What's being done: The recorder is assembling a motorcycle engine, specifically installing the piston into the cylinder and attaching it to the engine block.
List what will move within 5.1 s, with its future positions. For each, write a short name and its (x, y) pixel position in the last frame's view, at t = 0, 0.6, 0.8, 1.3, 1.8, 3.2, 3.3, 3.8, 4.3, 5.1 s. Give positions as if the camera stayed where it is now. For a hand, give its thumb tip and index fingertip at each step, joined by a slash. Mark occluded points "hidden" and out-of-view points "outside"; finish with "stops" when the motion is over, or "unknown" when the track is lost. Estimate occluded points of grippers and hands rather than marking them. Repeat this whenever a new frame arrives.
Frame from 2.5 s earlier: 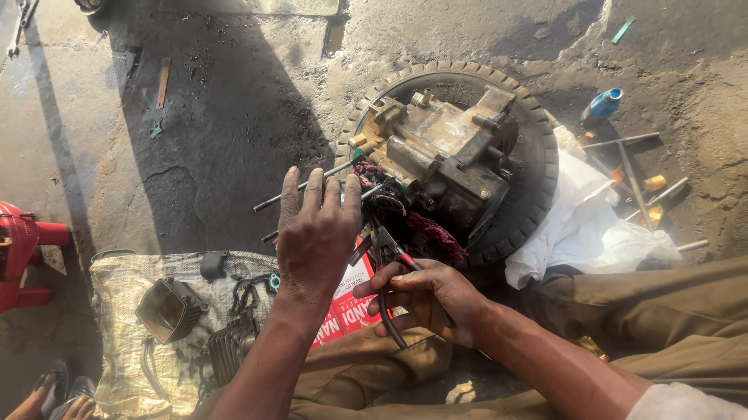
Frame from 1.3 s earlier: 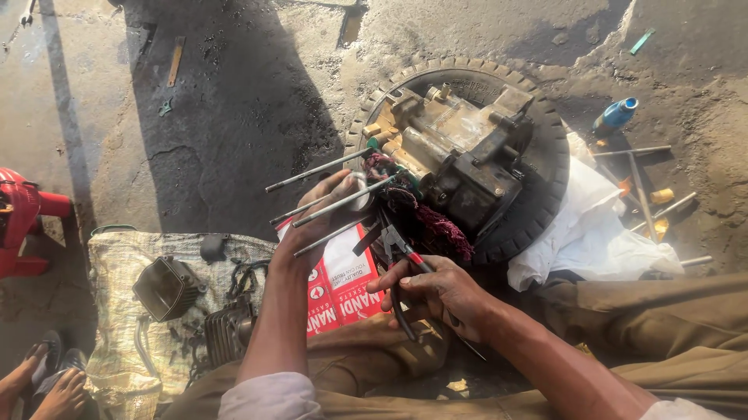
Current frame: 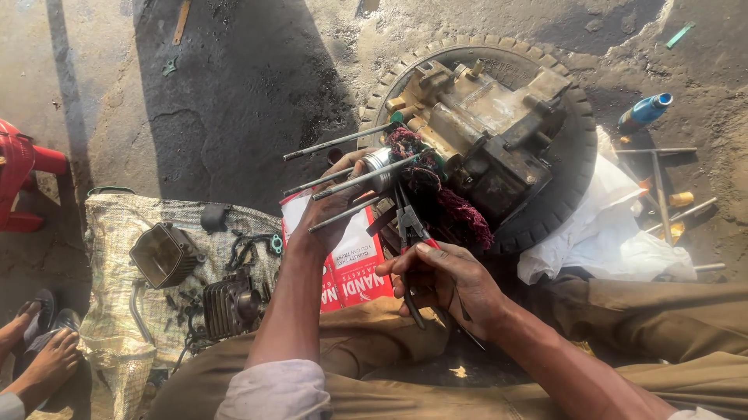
red-handled needle-nose pliers: (414, 239) (419, 238) (420, 247) (430, 247) (437, 236) (427, 237) (426, 236) (424, 234) (423, 239) (420, 239)
right hand: (424, 242)/(404, 268) (421, 248)/(430, 250) (421, 263)/(419, 264) (432, 287)/(411, 264) (434, 268)/(418, 250) (425, 259)/(413, 259) (423, 260)/(412, 257) (436, 243)/(414, 250) (418, 262)/(404, 258) (413, 263)/(394, 265)

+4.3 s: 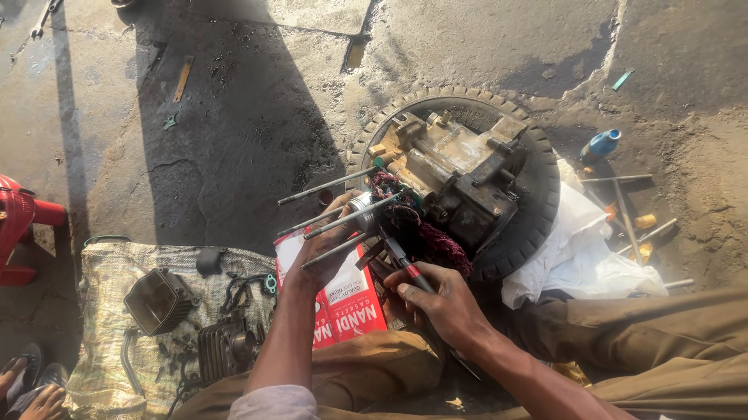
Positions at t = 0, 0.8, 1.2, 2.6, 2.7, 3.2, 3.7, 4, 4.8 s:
right hand: (403, 289)/(390, 286) (398, 290)/(381, 293) (394, 286)/(378, 295) (418, 269)/(393, 280) (420, 267)/(396, 276) (412, 294)/(396, 303) (414, 287)/(413, 288) (411, 287)/(398, 292) (403, 289)/(382, 297)

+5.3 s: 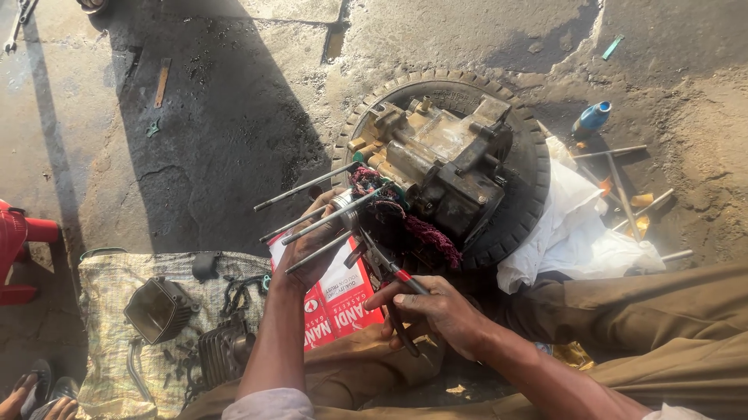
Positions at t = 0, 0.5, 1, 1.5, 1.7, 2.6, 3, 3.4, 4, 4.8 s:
red-handled needle-nose pliers: (389, 271) (399, 254) (403, 247) (406, 244) (401, 256) (405, 269) (401, 259) (398, 255) (404, 252) (413, 235)
right hand: (396, 296)/(375, 306) (411, 276)/(389, 290) (422, 265)/(405, 278) (411, 269)/(402, 282) (394, 289)/(409, 265) (418, 308)/(406, 294) (408, 276)/(401, 282) (409, 273)/(400, 286) (414, 264)/(406, 284) (421, 254)/(418, 275)

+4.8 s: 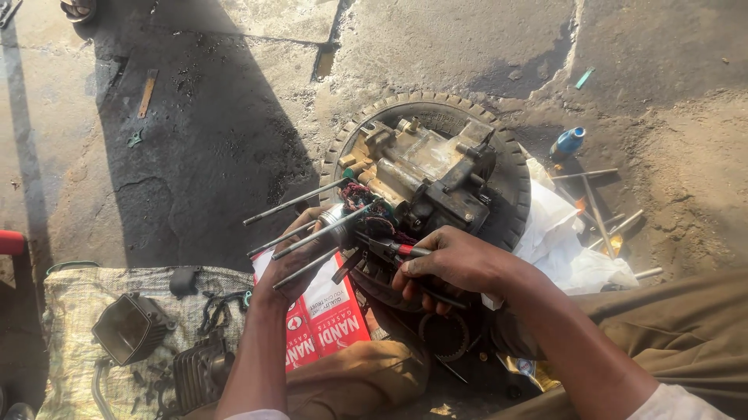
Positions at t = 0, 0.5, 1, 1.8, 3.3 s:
red-handled needle-nose pliers: (397, 250) (396, 254) (393, 256) (431, 363) hidden
silver piston: (334, 223) (335, 224) (334, 224) (341, 220) (351, 221)
left hand: (321, 222)/(333, 214) (321, 222)/(334, 215) (322, 224)/(333, 215) (329, 228)/(326, 205) (341, 237)/(339, 217)
right hand: (404, 269)/(401, 289) (408, 273)/(409, 289) (399, 274)/(398, 293) (389, 286)/(392, 256) (482, 339)/(470, 313)

